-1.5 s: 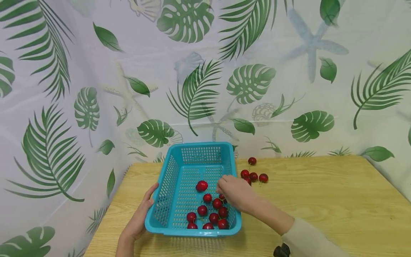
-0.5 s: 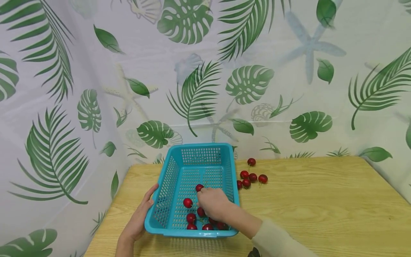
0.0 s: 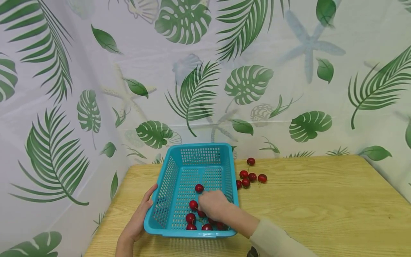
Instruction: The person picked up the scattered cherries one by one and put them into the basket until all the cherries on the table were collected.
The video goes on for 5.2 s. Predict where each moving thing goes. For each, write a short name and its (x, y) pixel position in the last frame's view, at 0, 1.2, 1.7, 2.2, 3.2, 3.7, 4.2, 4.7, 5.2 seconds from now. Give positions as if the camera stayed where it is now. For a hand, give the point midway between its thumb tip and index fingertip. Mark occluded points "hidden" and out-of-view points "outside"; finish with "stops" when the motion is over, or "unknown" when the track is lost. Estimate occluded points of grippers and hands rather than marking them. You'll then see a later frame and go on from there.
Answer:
red cherry: (262, 178) (262, 178) (262, 178) (262, 178) (262, 178) (264, 174) (258, 167) (239, 168) (221, 175)
right hand: (210, 203) (206, 195) (221, 171) (262, 178) (266, 185) (270, 181) (266, 174) (251, 175) (234, 179)

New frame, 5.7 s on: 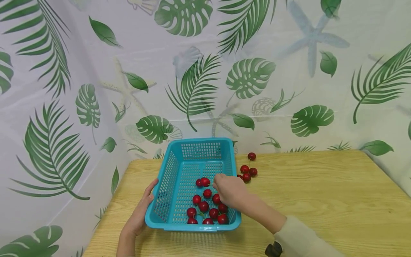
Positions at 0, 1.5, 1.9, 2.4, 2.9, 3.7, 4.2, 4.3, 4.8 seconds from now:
red cherry: (205, 182) (179, 219) (180, 219) (181, 215) stops
right hand: (221, 182) (203, 204) (204, 203) (201, 193) (209, 180) (253, 171) (257, 176) (256, 174) (247, 168)

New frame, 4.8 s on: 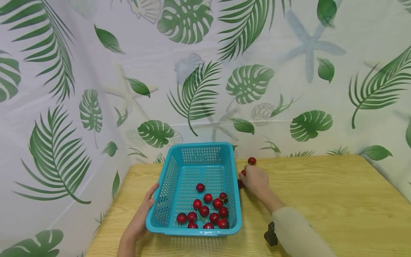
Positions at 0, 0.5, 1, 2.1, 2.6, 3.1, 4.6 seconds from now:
red cherry: (243, 173) (244, 173) (248, 166) (214, 193) (212, 209) stops
right hand: (247, 172) (251, 173) (255, 166) (222, 184) (222, 199) (223, 201) (259, 187)

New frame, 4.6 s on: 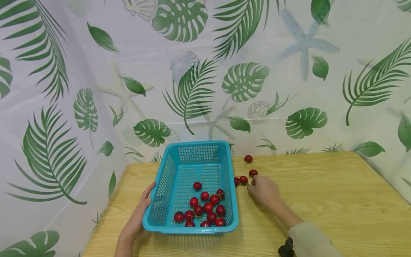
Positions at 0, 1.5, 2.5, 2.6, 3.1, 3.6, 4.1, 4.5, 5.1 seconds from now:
red cherry: (243, 180) (240, 177) (244, 174) (244, 173) (234, 161) (213, 179) (212, 189) (206, 190) (209, 192)
right hand: (255, 184) (243, 180) (252, 176) (252, 174) (245, 165) (224, 176) (221, 182) (218, 180) (218, 168)

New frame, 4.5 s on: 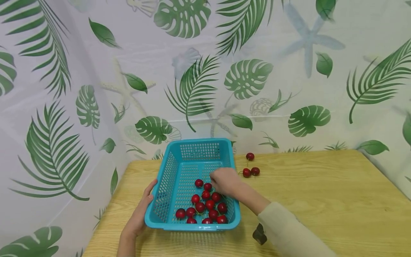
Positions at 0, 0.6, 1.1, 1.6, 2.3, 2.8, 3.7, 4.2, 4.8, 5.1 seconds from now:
red cherry: (247, 173) (247, 173) (247, 172) (247, 171) (262, 175) (263, 173) (266, 171) (242, 166) (210, 184) (201, 205)
right hand: (219, 178) (219, 166) (247, 160) (242, 172) (254, 179) (262, 175) (271, 176) (252, 167) (224, 182) (217, 195)

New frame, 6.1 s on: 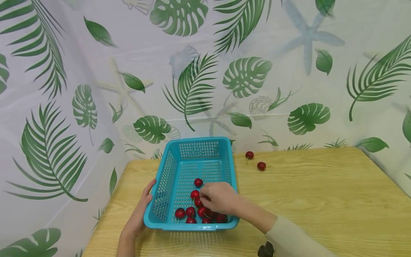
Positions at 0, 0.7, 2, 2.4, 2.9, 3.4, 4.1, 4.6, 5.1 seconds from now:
dark red cherry: (261, 166) (261, 166) (257, 160) (246, 156) (221, 164) (218, 177) (217, 183) stops
right hand: (210, 193) (277, 159) (267, 159) (258, 156) (235, 162) (226, 169) (225, 171) (225, 171) (245, 154)

